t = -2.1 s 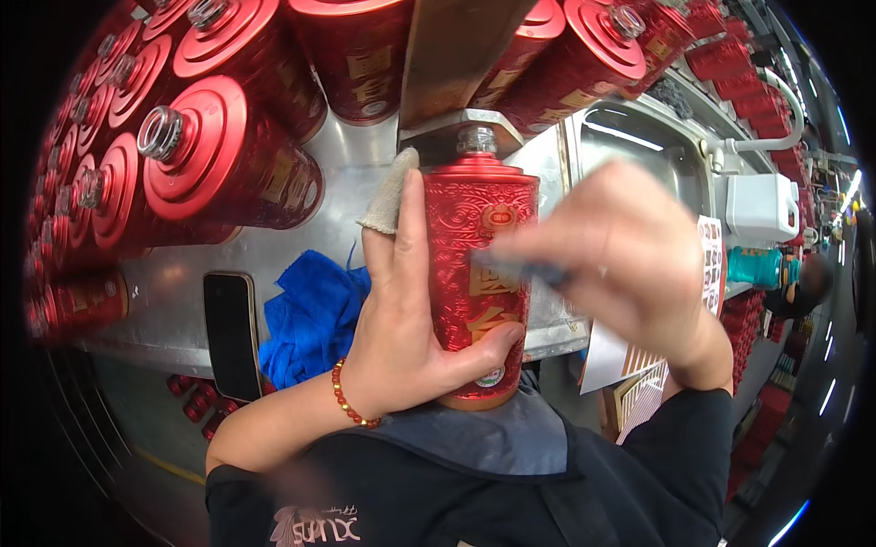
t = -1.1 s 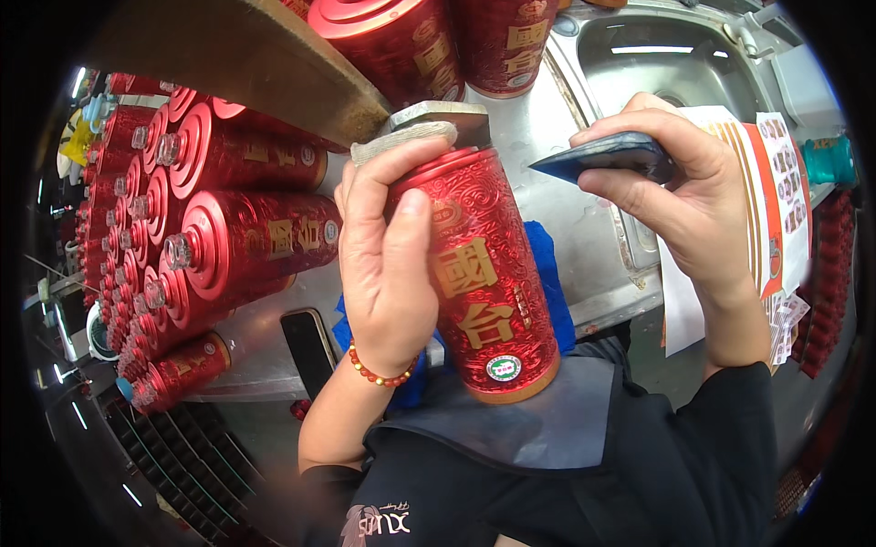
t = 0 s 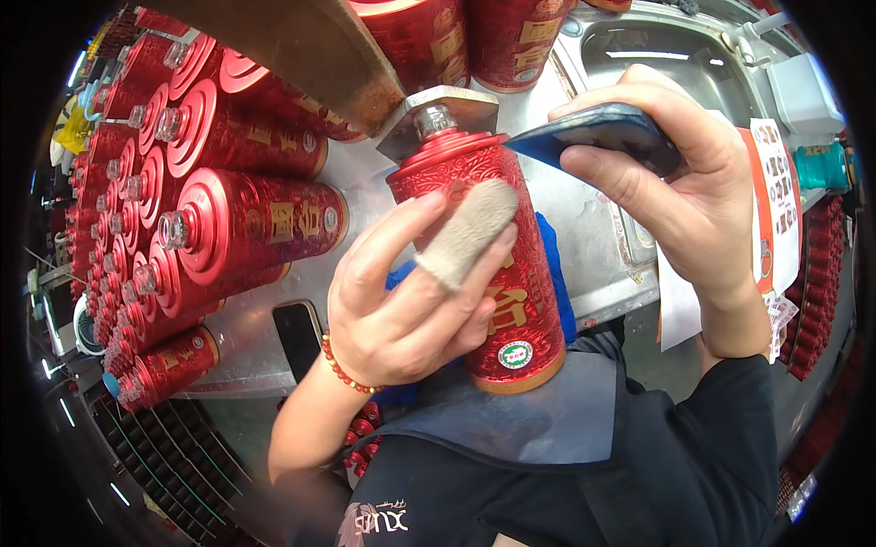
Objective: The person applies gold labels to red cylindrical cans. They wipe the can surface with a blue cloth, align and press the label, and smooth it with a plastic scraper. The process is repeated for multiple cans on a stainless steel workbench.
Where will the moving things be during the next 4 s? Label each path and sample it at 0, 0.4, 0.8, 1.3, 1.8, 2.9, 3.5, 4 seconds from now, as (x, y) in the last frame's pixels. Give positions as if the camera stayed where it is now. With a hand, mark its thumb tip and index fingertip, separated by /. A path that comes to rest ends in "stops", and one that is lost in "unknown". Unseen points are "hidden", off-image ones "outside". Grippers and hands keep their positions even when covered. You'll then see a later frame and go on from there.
dark blue plastic scraper: (600, 139) (607, 157) (552, 187) (557, 302) (555, 303) (540, 160) (516, 167) (556, 200)
left hand: (475, 286)/(500, 237) (481, 320)/(486, 269) (471, 255)/(407, 148) (484, 259)/(418, 147) (488, 260)/(423, 148) (502, 277)/(378, 143) (506, 274)/(394, 135) (519, 307)/(417, 188)
right hand: (572, 168)/(564, 118) (587, 182)/(581, 133) (539, 223)/(526, 145) (521, 251)/(502, 204) (526, 254)/(502, 210) (528, 194)/(497, 107) (523, 189)/(481, 143) (555, 203)/(526, 157)

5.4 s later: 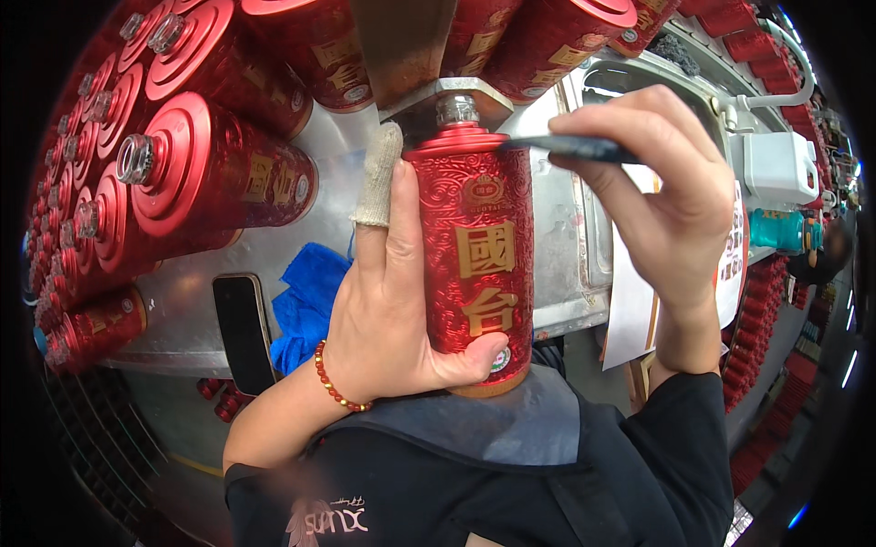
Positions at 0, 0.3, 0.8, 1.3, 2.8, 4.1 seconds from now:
red bottle with gold characters: (474, 257) (472, 258) (468, 253) (465, 260) (470, 231) (127, 308)
dark blue plastic scraper: (575, 146) (600, 135) (618, 161) (470, 248) (466, 404) (731, 80)
left hand: (507, 349)/(392, 156) (503, 348)/(397, 156) (494, 319)/(375, 146) (488, 402)/(404, 223) (399, 117)/(460, 132) (75, 319)/(65, 299)
right hand: (582, 170)/(558, 129) (571, 153)/(573, 111) (597, 177)/(609, 138) (538, 270)/(502, 252) (505, 373)/(477, 372) (736, 76)/(734, 41)

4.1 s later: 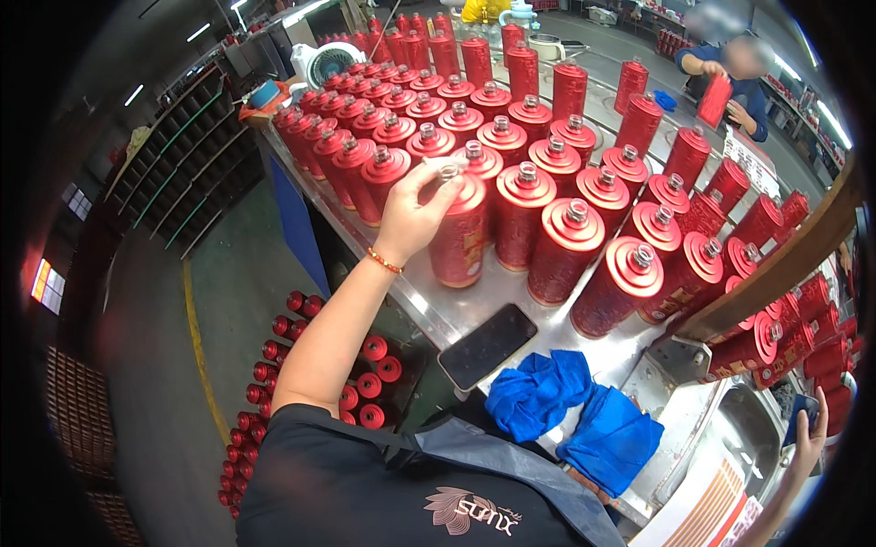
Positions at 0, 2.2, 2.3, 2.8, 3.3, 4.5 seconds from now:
red bottle with gold characters: (458, 230) (440, 220) stops
plain red embossed bottle: hidden hidden hidden (642, 423) (661, 420) (660, 418)
dark blue plastic scraper: (801, 417) hidden hidden (673, 459) (669, 455) (731, 470)
white sheet of gold strips: (701, 513) (701, 513) (701, 513) (701, 513) (701, 513) (675, 522)
left hand: (458, 182)/(462, 165) (685, 468)/(725, 404) (724, 520)/(786, 389) (665, 410)/(663, 382) (665, 409)/(675, 360) (624, 437)/(638, 369)

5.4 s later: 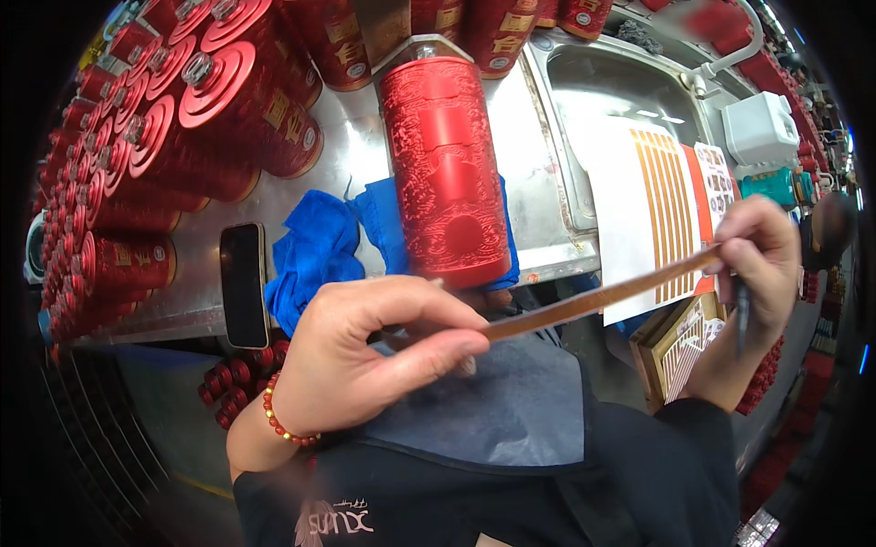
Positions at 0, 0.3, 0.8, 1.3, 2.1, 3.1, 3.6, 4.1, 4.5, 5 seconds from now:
dark blue plastic scraper: (742, 312) (647, 329) (580, 319) (573, 315) (571, 313) (569, 312) (569, 308) (568, 314) (571, 307) (570, 304)
gold label strip: (602, 295) (513, 299) (477, 277) (477, 275) (475, 276) stops
left hand: (475, 345)/(483, 326) (493, 334)/(492, 318) (447, 286)/(431, 291) (447, 277)/(426, 289) (447, 280)/(424, 289) (444, 281)/(421, 290) (446, 282)/(422, 290) (446, 281)/(419, 288) (431, 282)/(411, 287) (431, 281)/(410, 292)
right hand: (719, 244)/(711, 233) (617, 280)/(603, 230) (503, 287)/(515, 275) (501, 281)/(519, 273) (496, 279)/(523, 279) (492, 280)/(519, 280) (494, 277)/(521, 277) (498, 278)/(527, 275) (509, 277)/(538, 271) (504, 275)/(535, 269)

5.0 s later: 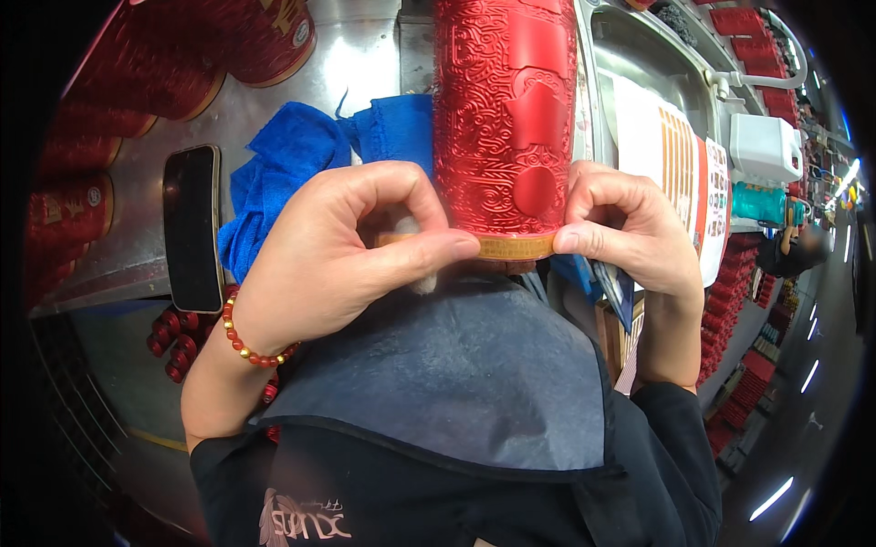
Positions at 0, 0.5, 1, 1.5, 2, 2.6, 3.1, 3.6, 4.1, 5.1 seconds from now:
dark blue plastic scraper: (616, 290) (614, 290) (600, 276) (596, 271) (595, 266) (590, 267) (585, 268) (586, 268) (581, 272) (599, 288)
gold label strip: (515, 248) (502, 248) (513, 247) (523, 245) (530, 245) (496, 240) (535, 246) (507, 238) (493, 242) (543, 231)
left hand: (468, 242)/(434, 253) (432, 264)/(392, 123) (510, 258)/(449, 72) (488, 292)/(424, 125) (478, 252)/(423, 124) (509, 239)/(437, 108) (498, 240)/(436, 115) (441, 231)/(419, 144) (471, 297)/(515, 270) (504, 290)/(531, 270)
right hand: (547, 243)/(578, 241) (554, 244)/(587, 245) (553, 222)/(570, 226) (549, 219)/(565, 223) (548, 218)/(561, 222) (546, 216)/(563, 222) (542, 218)/(560, 222) (543, 216)/(560, 220) (539, 216)/(557, 222) (538, 239)/(565, 238)

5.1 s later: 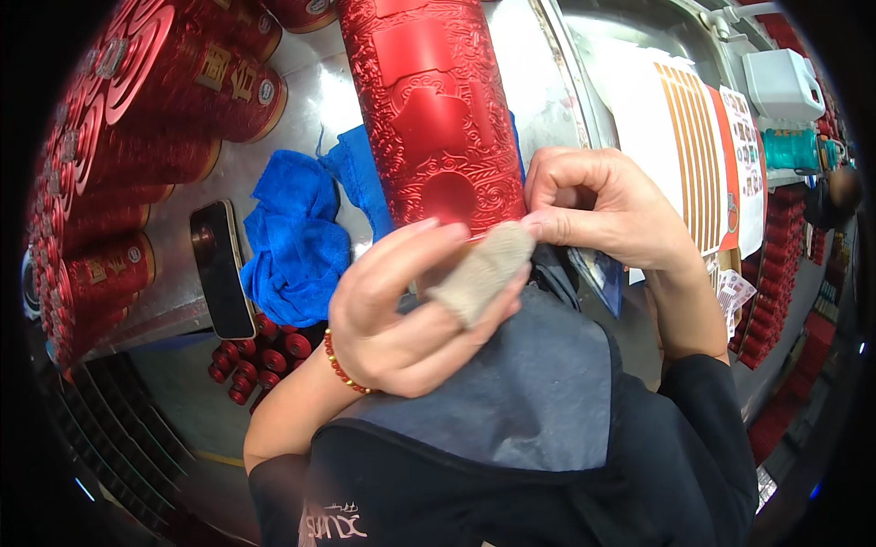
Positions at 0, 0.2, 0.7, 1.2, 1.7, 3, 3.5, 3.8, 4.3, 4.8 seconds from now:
dark blue plastic scraper: (597, 278) (611, 282) (613, 272) (593, 272) (605, 269) (621, 281) (594, 271) (606, 284) (600, 280) (616, 291)
gold label strip: (521, 226) (504, 240) (474, 249) (487, 246) (481, 246) (496, 242) (472, 253) (476, 254) (473, 254) (503, 242)
left hand: (489, 292)/(504, 269) (494, 241)/(496, 168) (480, 243)/(399, 122) (446, 294)/(464, 277) (479, 231)/(443, 144) (446, 234)/(353, 119) (483, 247)/(375, 102) (483, 274)/(365, 120) (492, 270)/(371, 108) (472, 246)/(351, 101)
right hand: (519, 234)/(553, 228) (532, 236)/(566, 230) (538, 231)/(565, 223) (519, 231)/(543, 227) (532, 224)/(553, 225) (555, 221)/(571, 227) (521, 220)/(537, 223) (530, 233)/(546, 234) (527, 231)/(545, 232) (541, 233)/(552, 234)

